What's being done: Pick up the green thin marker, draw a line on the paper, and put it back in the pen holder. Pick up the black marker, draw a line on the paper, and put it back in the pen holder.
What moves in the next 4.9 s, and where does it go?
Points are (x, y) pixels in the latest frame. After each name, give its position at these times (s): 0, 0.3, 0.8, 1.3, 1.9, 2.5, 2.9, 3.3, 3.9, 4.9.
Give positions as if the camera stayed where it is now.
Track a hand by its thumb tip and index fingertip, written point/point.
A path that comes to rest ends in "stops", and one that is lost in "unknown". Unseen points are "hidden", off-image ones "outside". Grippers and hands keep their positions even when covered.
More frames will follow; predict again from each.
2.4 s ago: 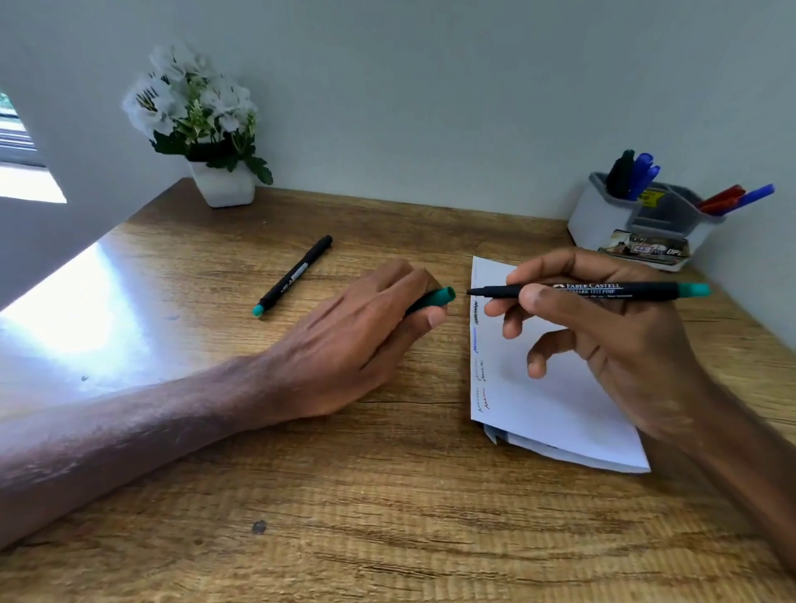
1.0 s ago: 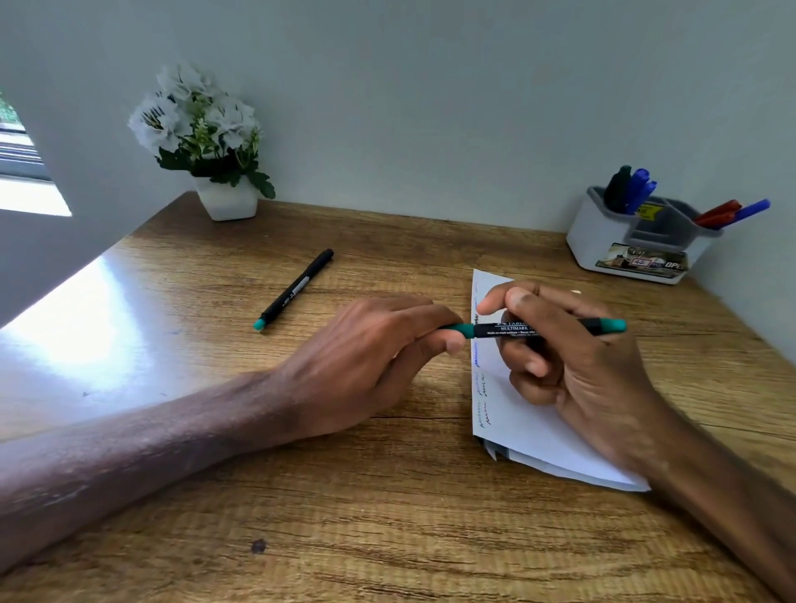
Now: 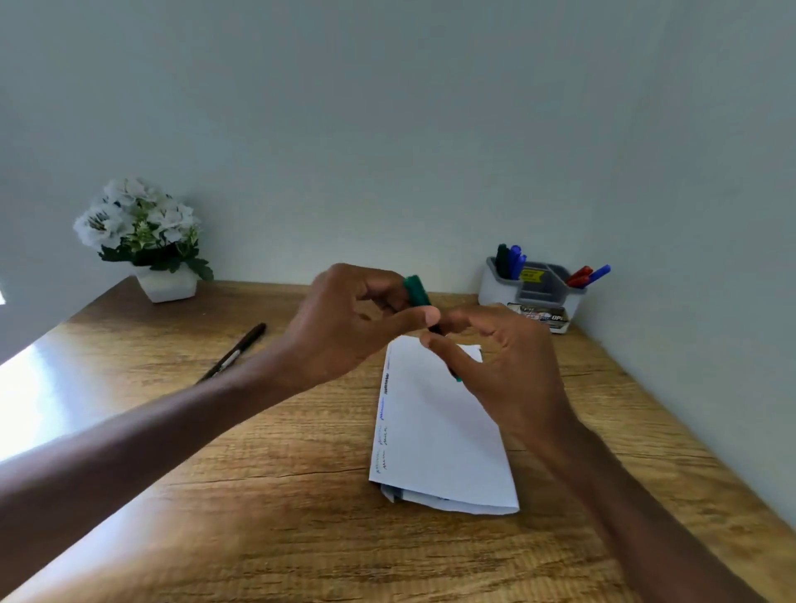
green thin marker: (437, 331) (548, 283) (595, 220) (568, 270) (566, 273) stops
green marker cap: (417, 291) (556, 249) (612, 192) (578, 260) (575, 264) stops
black marker with teal end: (231, 354) (231, 354) (231, 354) (231, 354) (231, 354) (231, 354) (220, 364) (245, 362) (335, 318) (354, 347)
black marker cap: (252, 336) (252, 336) (252, 336) (252, 336) (252, 336) (253, 334) (254, 332) (283, 328) (341, 296) (334, 343)
left hand: (433, 311)/(429, 315) (477, 346)/(466, 334) (477, 366)/(463, 355) (475, 367)/(468, 347) (474, 358)/(467, 343) (304, 308)/(306, 309) (245, 327)/(230, 329) (273, 337)/(262, 341) (340, 323)/(321, 287) (345, 355)/(337, 333)
right hand: (420, 331)/(428, 316) (541, 283)/(551, 259) (590, 229)/(625, 163) (584, 258)/(580, 238) (550, 240)/(543, 230) (351, 354)/(342, 346) (342, 378)/(329, 374) (352, 368)/(339, 365) (347, 326)/(329, 314) (364, 355)/(353, 347)

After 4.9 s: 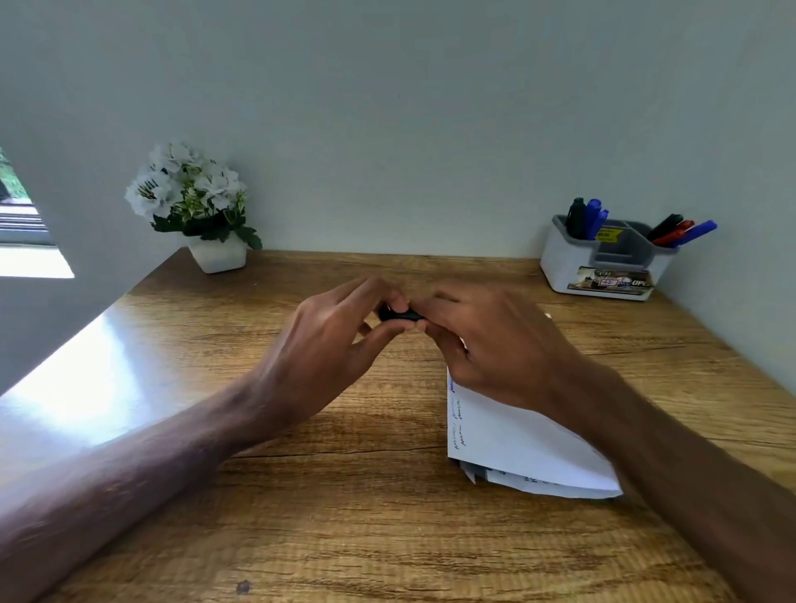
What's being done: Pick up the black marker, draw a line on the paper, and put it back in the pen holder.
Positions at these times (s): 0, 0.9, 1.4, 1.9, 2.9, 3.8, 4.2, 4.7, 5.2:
black marker with teal end: (420, 317) (496, 274) (557, 316) (567, 324) (543, 347) (540, 343) (538, 341) (537, 338) (555, 316)
black marker cap: (394, 313) (393, 304) (406, 349) (411, 380) (412, 382) (412, 382) (411, 383) (412, 382) (409, 341)
left hand: (409, 326)/(399, 303) (388, 313)/(394, 289) (449, 380)/(441, 343) (465, 411)/(462, 352) (465, 417)/(458, 352) (465, 416)/(458, 351) (468, 412)/(460, 348) (464, 421)/(460, 355) (410, 347)/(432, 349)
right hand: (428, 326)/(415, 317) (511, 273)/(468, 268) (499, 304)/(487, 304) (486, 341)/(478, 335) (467, 392)/(473, 398) (470, 382)/(470, 388) (468, 376)/(469, 383) (471, 372)/(470, 378) (491, 318)/(469, 310)

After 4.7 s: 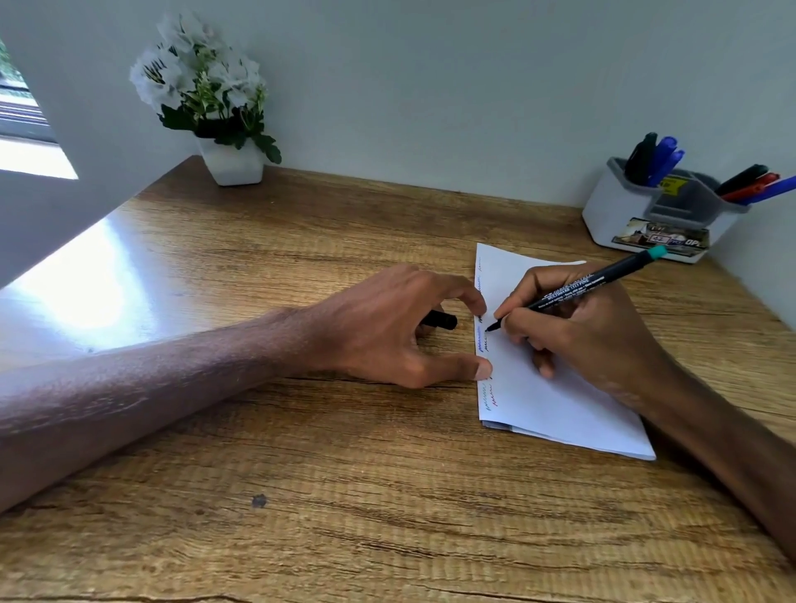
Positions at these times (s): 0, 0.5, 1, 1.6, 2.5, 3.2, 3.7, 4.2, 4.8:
black marker with teal end: (576, 288) (611, 256) (592, 267) (550, 271) (547, 228) outside outside (743, 173) (773, 169)
black marker cap: (439, 320) (445, 271) (454, 278) (466, 289) (468, 220) outside outside (754, 163) outside
folded white paper: (550, 367) (550, 367) (550, 367) (550, 367) (550, 367) (550, 367) (550, 367) (550, 367) (558, 346)
left hand: (497, 363)/(495, 295) (446, 279)/(468, 286) (445, 276)/(462, 308) (480, 295)/(474, 314) (475, 235)/(491, 221) (614, 320)/(605, 293) (610, 319)/(605, 292) (611, 317)/(605, 291) (649, 376)/(624, 304)
right hand: (505, 315)/(504, 321) (543, 255)/(517, 245) (530, 275)/(507, 267) (498, 286)/(495, 279) (579, 240)/(559, 222) outside outside (781, 156)/(760, 149) (695, 163)/(678, 152)

